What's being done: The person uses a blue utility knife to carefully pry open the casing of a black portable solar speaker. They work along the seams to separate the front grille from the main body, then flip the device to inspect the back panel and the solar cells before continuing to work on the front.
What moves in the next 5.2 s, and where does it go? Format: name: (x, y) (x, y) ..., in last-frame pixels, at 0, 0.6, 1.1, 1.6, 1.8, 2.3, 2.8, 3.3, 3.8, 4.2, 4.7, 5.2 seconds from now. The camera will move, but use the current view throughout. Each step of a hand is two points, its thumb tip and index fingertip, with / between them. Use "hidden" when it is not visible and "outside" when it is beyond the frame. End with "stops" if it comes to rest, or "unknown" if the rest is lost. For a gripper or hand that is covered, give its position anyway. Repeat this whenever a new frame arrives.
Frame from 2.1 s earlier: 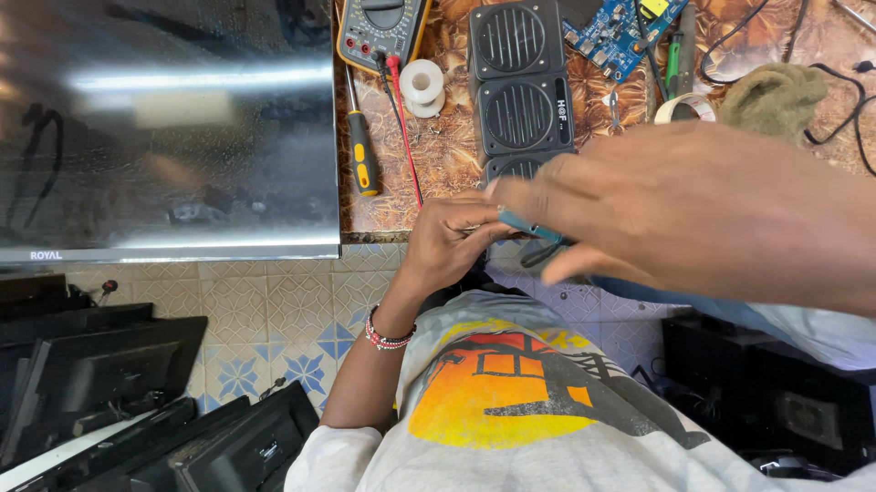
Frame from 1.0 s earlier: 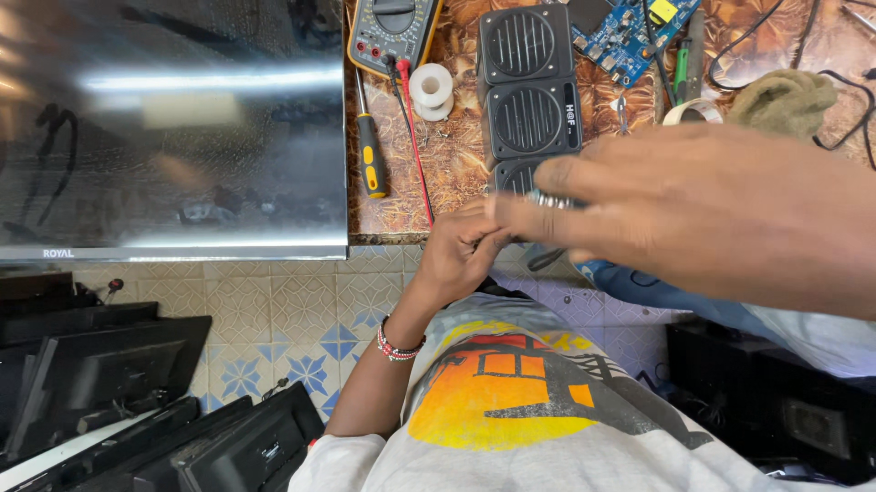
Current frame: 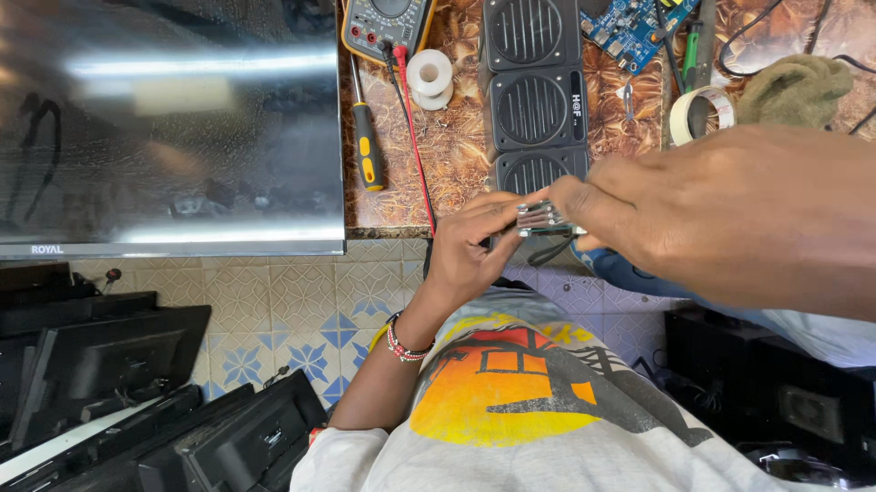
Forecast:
teal folding hex key set: (547, 219) (558, 233) (560, 227) (568, 225) (568, 226) (568, 224) (568, 214) (576, 211) (578, 215) (576, 216) (581, 209) (581, 210)
left hand: (523, 225)/(540, 194) (502, 206)/(513, 175) (425, 144)/(426, 116) (425, 126)/(418, 112) (436, 127)/(421, 109) (433, 126)/(430, 126) (424, 132)/(420, 136) (423, 116)/(433, 127) (444, 130)/(443, 118) (454, 126)/(436, 131) (429, 146)/(428, 138) (449, 132)/(443, 131)
right hand: (635, 226)/(570, 195) (554, 234)/(561, 221) (543, 218)/(549, 208) (551, 221)/(552, 205) (554, 218)/(553, 208) (552, 220)/(552, 206) (552, 213)/(554, 191) (560, 213)/(560, 192) (562, 220)/(563, 195) (556, 213)/(567, 195) (562, 204)/(571, 186) (558, 213)/(567, 198)

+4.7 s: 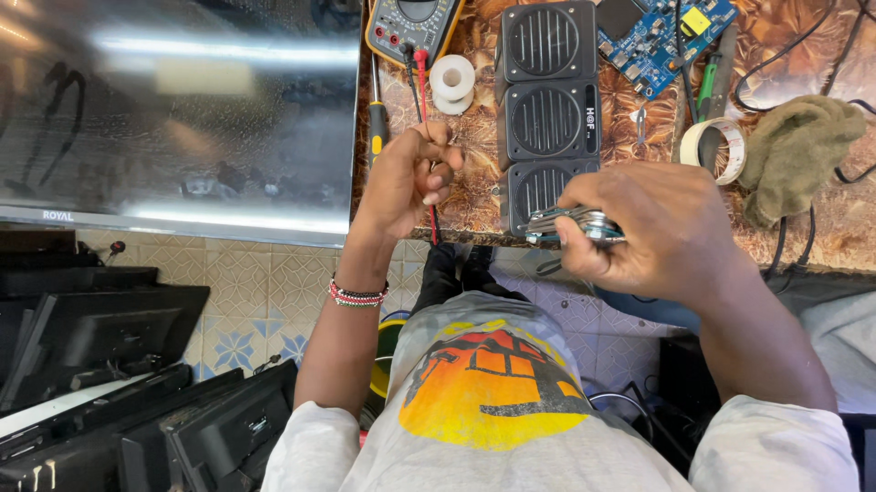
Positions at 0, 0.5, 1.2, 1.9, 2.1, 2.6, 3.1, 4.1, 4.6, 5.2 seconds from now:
teal folding hex key set: (575, 227) (574, 227) (623, 228) (581, 291) (586, 282) (615, 194) (646, 187) (683, 148) (680, 148) (617, 197)
left hand: (436, 152)/(435, 144) (457, 140)/(451, 139) (503, 205)/(511, 209) (532, 244)/(536, 255) (528, 244)/(537, 248) (523, 192)/(498, 186) (522, 192)/(504, 186) (577, 169)/(583, 160) stops
right hand: (557, 220)/(567, 203) (552, 228)/(562, 214) (626, 241)/(612, 188) (538, 256)/(539, 239) (539, 251)/(544, 235) (573, 165)/(567, 161) (602, 171)/(597, 134) (689, 145)/(715, 125) (687, 151)/(712, 123) (637, 227)/(630, 213)

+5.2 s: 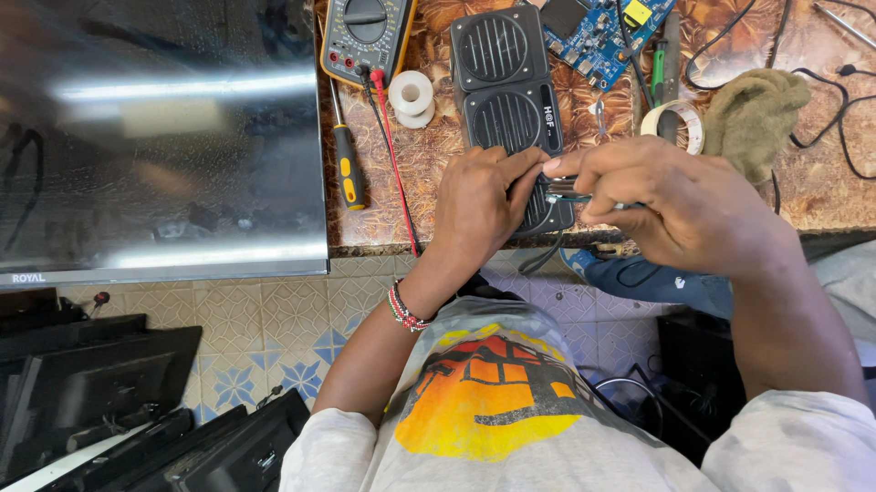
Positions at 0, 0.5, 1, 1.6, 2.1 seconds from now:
teal folding hex key set: (578, 193) (616, 164) (617, 137) (609, 150) (593, 156)
left hand: (541, 168)/(542, 159) (543, 167)/(543, 161) (539, 169)/(547, 157) (554, 171)/(568, 159) (562, 179)/(567, 168)
right hand: (600, 220)/(592, 206) (614, 178)/(624, 161) (583, 161)/(613, 113) (654, 160)/(600, 119) (614, 128)/(691, 133)

